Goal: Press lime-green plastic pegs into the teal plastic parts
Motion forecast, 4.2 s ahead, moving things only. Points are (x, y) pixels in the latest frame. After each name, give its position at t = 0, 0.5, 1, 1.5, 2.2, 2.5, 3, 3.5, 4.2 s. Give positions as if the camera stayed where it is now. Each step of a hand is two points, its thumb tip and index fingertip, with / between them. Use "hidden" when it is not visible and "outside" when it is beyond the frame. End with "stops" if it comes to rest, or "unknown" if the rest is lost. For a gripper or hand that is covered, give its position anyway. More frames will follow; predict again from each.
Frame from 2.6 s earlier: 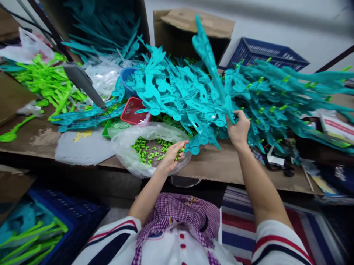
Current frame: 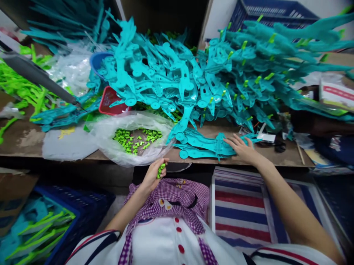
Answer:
handful of lime-green pegs: (161, 170) (171, 164) (167, 143) hidden hidden hidden hidden (175, 156) (182, 143)
left hand: (166, 160)/(168, 160) (174, 149)/(177, 154) (166, 127)/(174, 133) (180, 155)/(181, 147) (179, 156)/(181, 149) (179, 156)/(181, 149) (179, 156)/(182, 149) (181, 154)/(184, 149) (184, 131)/(186, 132)
right hand: (235, 155)/(224, 141) (171, 157)/(169, 156) (174, 136)/(174, 134) (192, 147)/(192, 149) (187, 151)/(188, 151) (186, 153)/(186, 152) (187, 152)/(186, 150) (184, 153)/(185, 151) (188, 154)/(189, 155)

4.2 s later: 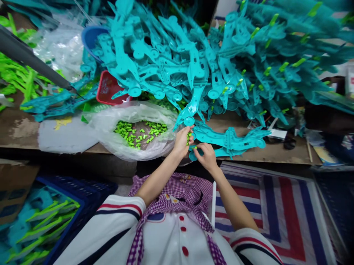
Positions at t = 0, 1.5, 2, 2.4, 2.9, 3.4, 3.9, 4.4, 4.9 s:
handful of lime-green pegs: (189, 138) (159, 138) (161, 155) (168, 144) hidden hidden hidden (189, 129) (189, 133)
left hand: (191, 125)/(193, 126) (156, 132)/(160, 128) (164, 144)/(165, 147) (178, 142)/(180, 141) (189, 137)/(190, 140) (189, 139)/(190, 140) (189, 139)/(190, 137) (188, 122)/(194, 118) (191, 123)/(194, 122)
right hand: (195, 149)/(195, 150) (161, 145)/(158, 142) (187, 126)/(184, 125) (195, 130)/(195, 131) (193, 126)/(192, 129) (190, 130)/(190, 131) (196, 127)/(196, 125) (190, 132)/(188, 129) (209, 124)/(211, 125)

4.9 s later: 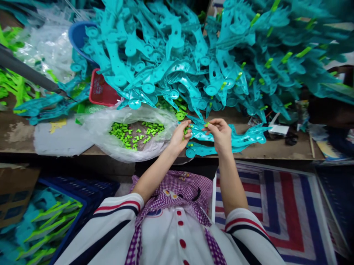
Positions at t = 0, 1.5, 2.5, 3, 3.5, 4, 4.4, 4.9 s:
bunch of teal plastic parts: (231, 140) (227, 137) (223, 139) (219, 137) (237, 136) (222, 138) stops
handful of lime-green pegs: (186, 132) hidden hidden hidden (211, 133) hidden hidden hidden
left hand: (188, 121)/(191, 120) (200, 136)/(196, 135) (198, 136)/(196, 133) (194, 129)/(192, 125) (214, 114)/(217, 132) (242, 144)/(241, 132) (238, 144)/(239, 133) (239, 145)/(239, 133)
right hand: (206, 123)/(208, 123) (199, 121)/(198, 120) (213, 128)/(214, 119) (212, 124)/(209, 122) (220, 130)/(216, 128) (279, 135)/(274, 133) (261, 133)/(258, 131) (256, 132)/(253, 131)

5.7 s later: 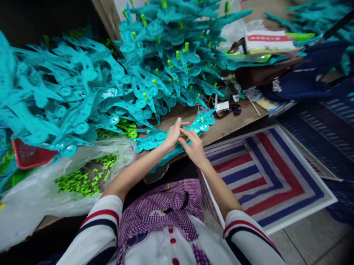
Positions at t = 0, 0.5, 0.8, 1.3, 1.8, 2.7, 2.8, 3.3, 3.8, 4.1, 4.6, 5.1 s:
handful of lime-green pegs: hidden (153, 164) (150, 172) hidden hidden hidden hidden hidden hidden hidden hidden hidden
left hand: (182, 122)/(189, 126) (151, 159)/(155, 157) (149, 166)/(151, 165) (192, 141)/(187, 134) (188, 128)/(181, 118) (197, 146)/(195, 139) (197, 146)/(196, 139) (197, 146)/(196, 140) (197, 147)/(196, 139) (197, 147)/(196, 139) (196, 137)/(196, 133) (192, 127)/(199, 134)
right hand: (183, 138)/(181, 129) (151, 181)/(146, 179) (147, 190)/(142, 190) (217, 133)/(215, 134) (198, 145)/(196, 142) (212, 120)/(212, 127) (210, 120)/(211, 127) (206, 122)/(209, 127) (206, 124)/(210, 128) (206, 127)/(205, 126) (211, 130)/(211, 128) (190, 137)/(190, 138)

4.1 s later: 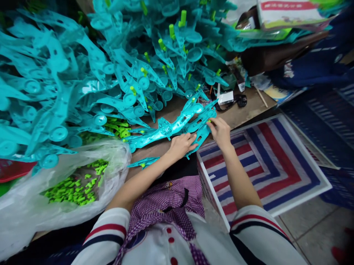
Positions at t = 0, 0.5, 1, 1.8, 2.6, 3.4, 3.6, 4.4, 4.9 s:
bunch of teal plastic parts: (176, 133) (176, 135) (172, 134) (175, 132) (174, 133) (175, 135) (177, 140) (178, 142) (197, 156)
left hand: (197, 145)/(196, 137) (196, 136)/(196, 130) (191, 125)/(199, 132) (193, 136)/(190, 127) (189, 136)/(190, 127) (190, 136)/(191, 127) (175, 128)/(169, 124) (180, 134)/(168, 129) (207, 149)/(191, 147)
right hand: (207, 123)/(206, 121) (213, 127)/(212, 124) (189, 137)/(189, 137) (214, 106)/(210, 104) (211, 107)/(207, 105) (221, 146)/(220, 144) (192, 163)/(189, 161) (181, 165)/(180, 164) (190, 161)/(195, 149)

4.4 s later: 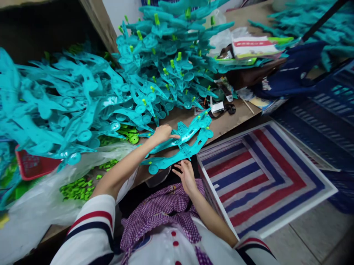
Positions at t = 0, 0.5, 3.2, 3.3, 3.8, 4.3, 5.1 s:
bunch of teal plastic parts: (180, 143) (196, 151) (169, 39) (162, 41) (163, 45) stops
handful of lime-green pegs: hidden hidden (121, 201) (113, 200) (65, 198) (8, 196) outside
curved teal plastic part: hidden hidden hidden hidden outside outside (113, 127)
curved teal plastic part: hidden hidden hidden hidden hidden (16, 141) outside
left hand: (181, 136)/(171, 133) (204, 146)/(191, 147) (121, 187)/(132, 185) (110, 188)/(122, 184) (14, 177)/(39, 168) outside/(5, 173) outside
right hand: (183, 161)/(183, 162) (191, 157)/(194, 148) (155, 23)/(162, 16) (141, 24)/(145, 12) (51, 154)/(60, 151) (28, 140)/(26, 122) (143, 172)/(143, 157)

